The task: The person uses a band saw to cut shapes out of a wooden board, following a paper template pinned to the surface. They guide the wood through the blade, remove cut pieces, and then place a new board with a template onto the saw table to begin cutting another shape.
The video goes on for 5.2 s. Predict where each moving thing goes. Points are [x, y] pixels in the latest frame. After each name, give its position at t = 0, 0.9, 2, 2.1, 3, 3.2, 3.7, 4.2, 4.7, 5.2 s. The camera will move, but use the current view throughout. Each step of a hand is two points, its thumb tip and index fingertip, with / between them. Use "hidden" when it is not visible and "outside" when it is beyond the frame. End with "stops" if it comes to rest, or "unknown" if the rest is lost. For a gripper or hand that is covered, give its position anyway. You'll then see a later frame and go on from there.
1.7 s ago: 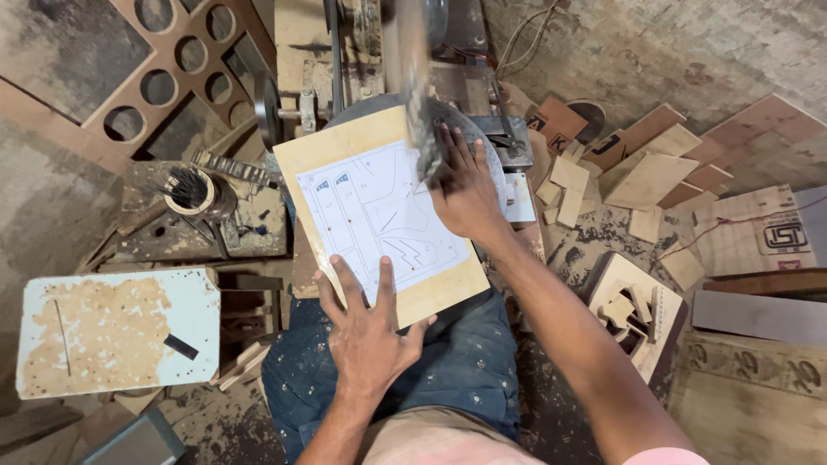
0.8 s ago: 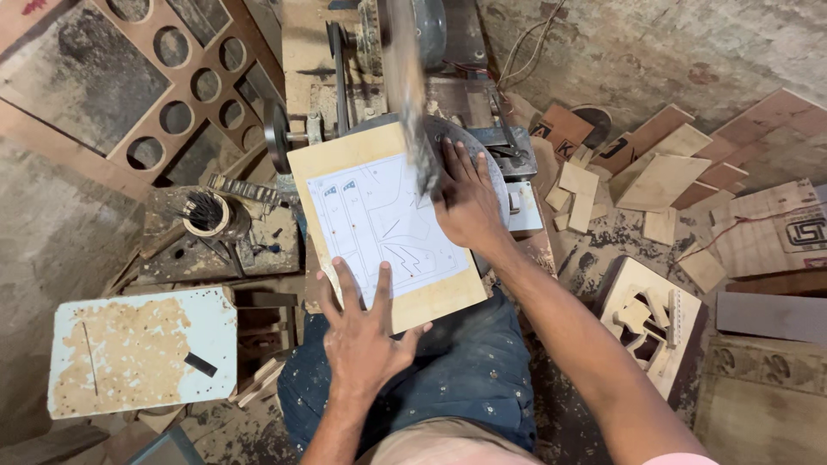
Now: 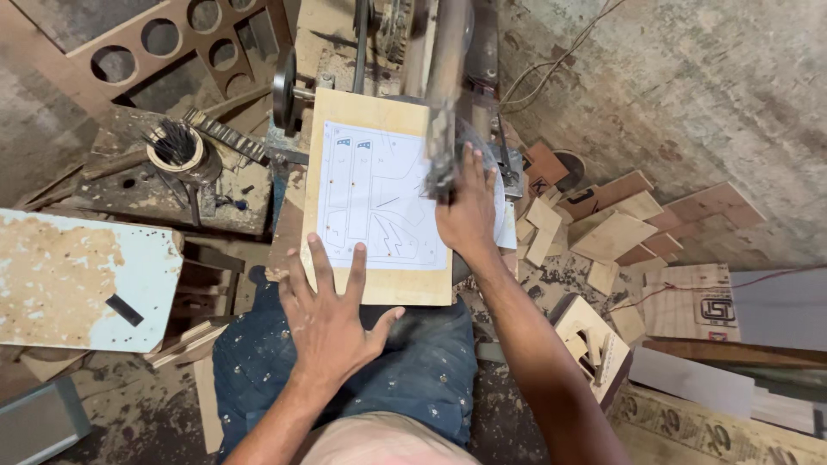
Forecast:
wooden board with paper template: [381, 198] [383, 185] [387, 175] [387, 173] [382, 174] [383, 170] [379, 173] [374, 174] [364, 185] [360, 206]
left hand: [397, 307]/[362, 241] [379, 288]/[353, 219] [350, 265]/[343, 195] [348, 263]/[343, 192] [337, 258]/[335, 185] [336, 257]/[336, 184] [342, 262]/[332, 191] [357, 275]/[332, 206] [370, 292]/[343, 237] [377, 339]/[357, 268]
right hand: [443, 185]/[450, 173] [443, 190]/[451, 168] [441, 194]/[468, 162] [441, 195]/[468, 163] [432, 195]/[463, 165] [433, 192]/[463, 164] [424, 211]/[454, 177] [412, 233]/[439, 200] [424, 225]/[433, 194] [427, 214]/[429, 196]

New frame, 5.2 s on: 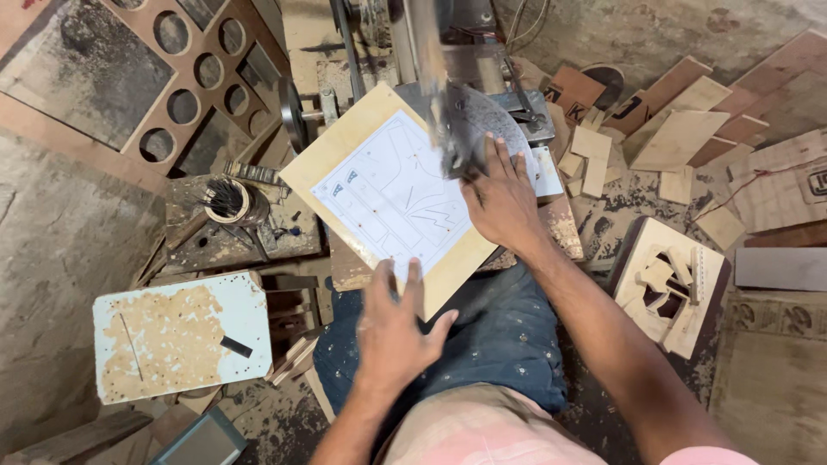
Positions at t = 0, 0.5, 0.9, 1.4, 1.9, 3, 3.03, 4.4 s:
wooden board with paper template: [401, 200] [405, 198] [405, 195] [405, 193] [407, 190] [410, 208] [411, 209] [437, 224]
left hand: [453, 317]/[416, 259] [447, 324]/[431, 246] [449, 322]/[431, 245] [451, 318]/[431, 240] [455, 312]/[432, 236] [408, 167]/[418, 138] [406, 168]/[416, 140] [398, 229]/[377, 192]
right hand: [466, 187]/[463, 168] [466, 182]/[467, 168] [467, 176]/[464, 161] [464, 172]/[466, 162] [461, 166]/[472, 147] [470, 176]/[467, 138] [472, 171]/[476, 128] [485, 168]/[481, 142]

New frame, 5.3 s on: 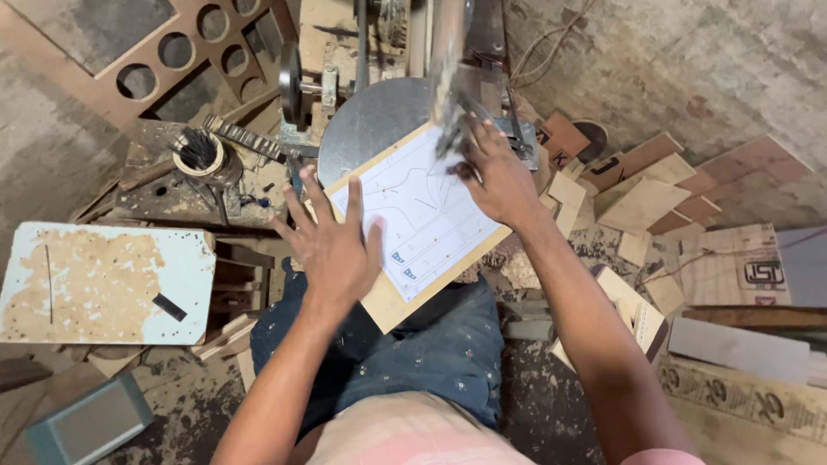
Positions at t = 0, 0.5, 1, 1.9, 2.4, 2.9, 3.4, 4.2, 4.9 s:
wooden board with paper template: [413, 220] [412, 208] [412, 205] [407, 197] [404, 195] [404, 194] [400, 191] [398, 184] [396, 180]
left hand: [388, 230]/[359, 183] [401, 305]/[402, 240] [397, 300]/[400, 234] [383, 295]/[395, 222] [368, 285]/[390, 214] [359, 274]/[388, 212] [345, 279]/[380, 208] [377, 272]/[360, 215] [373, 263]/[359, 203]
right hand: [462, 173]/[461, 141] [465, 168]/[466, 132] [466, 166]/[466, 122] [465, 167]/[469, 123] [464, 166]/[470, 124] [465, 168]/[476, 130] stops

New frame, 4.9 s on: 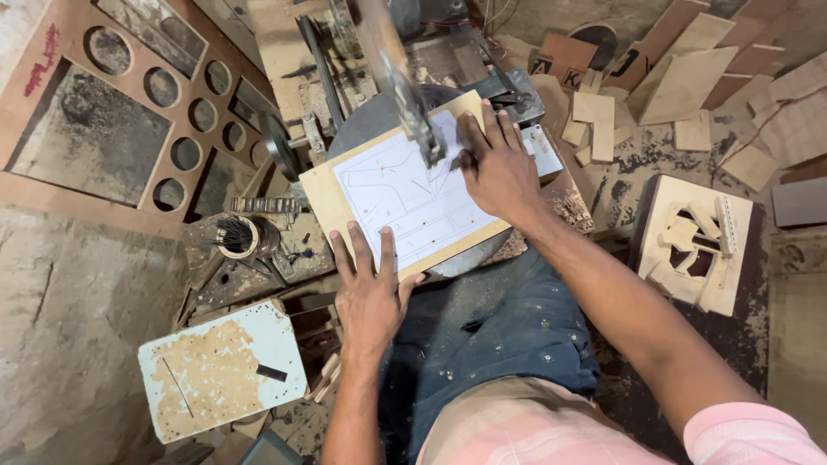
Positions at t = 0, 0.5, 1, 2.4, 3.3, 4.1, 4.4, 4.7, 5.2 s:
left hand: [422, 276]/[386, 229] [413, 270]/[381, 222] [409, 265]/[378, 217] [404, 253]/[373, 200] [396, 182]/[382, 137] [385, 205]/[364, 161] [399, 260]/[359, 216] [465, 307]/[397, 249] [465, 300]/[409, 244]
right hand: [464, 156]/[471, 113] [464, 156]/[474, 113] [465, 155]/[476, 112] [465, 144]/[480, 104] [456, 233]/[463, 194] [455, 224]/[468, 180] [456, 202]/[462, 164] [459, 188]/[451, 158] [460, 181]/[450, 153]

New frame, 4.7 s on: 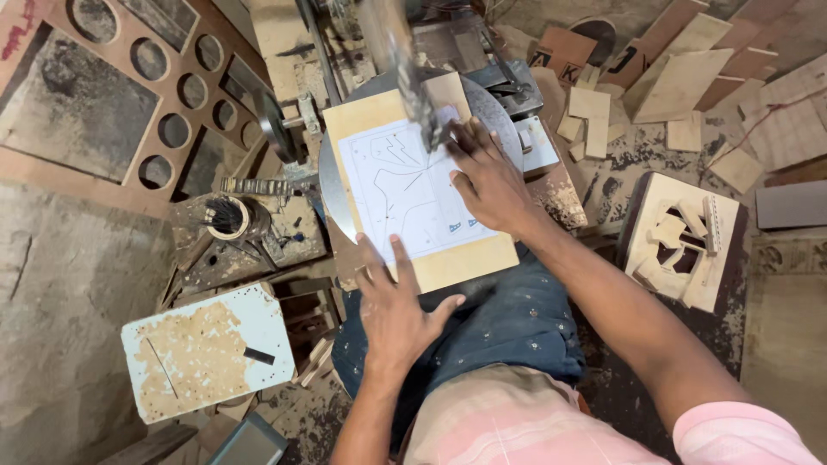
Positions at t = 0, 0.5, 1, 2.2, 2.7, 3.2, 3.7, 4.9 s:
wooden board with paper template: [420, 185] [421, 184] [420, 181] [419, 174] [417, 168] [418, 165] [417, 160] [413, 158]
left hand: [457, 294]/[392, 234] [457, 287]/[403, 230] [456, 283]/[401, 226] [451, 275]/[396, 217] [451, 268]/[396, 212] [451, 261]/[394, 206] [450, 257]/[393, 203] [387, 131]/[350, 93]
right hand: [456, 175]/[449, 145] [457, 168]/[448, 139] [458, 164]/[447, 131] [455, 155]/[444, 119] [458, 150]/[448, 122] [459, 148]/[445, 115] [462, 147]/[446, 108] [449, 138]/[434, 95]

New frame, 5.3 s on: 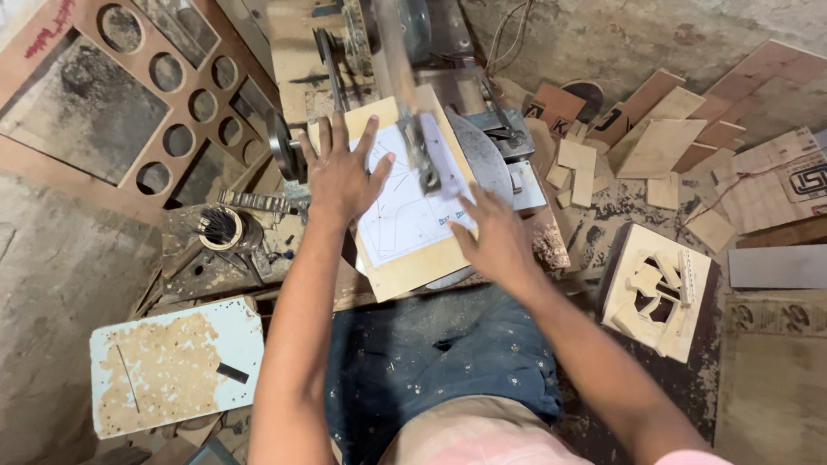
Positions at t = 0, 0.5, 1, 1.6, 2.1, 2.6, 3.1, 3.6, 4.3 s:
wooden board with paper template: [407, 191] [402, 198] [402, 208] [410, 210] [412, 209] [412, 206] [411, 204] [410, 201] [409, 194]
left hand: [391, 154]/[372, 114] [375, 168]/[350, 131] [369, 233]/[321, 200] [427, 275]/[359, 231] [434, 273]/[361, 230] [432, 266]/[362, 225] [431, 265]/[361, 222] [430, 261]/[359, 219] [426, 253]/[357, 209]
right hand: [452, 223]/[459, 192] [450, 245]/[469, 201] [456, 199]/[453, 174] [450, 177]/[443, 156] [454, 175]/[445, 154] [459, 174]/[451, 159] [458, 174]/[452, 158] [451, 163]/[441, 141] [456, 161]/[443, 134]

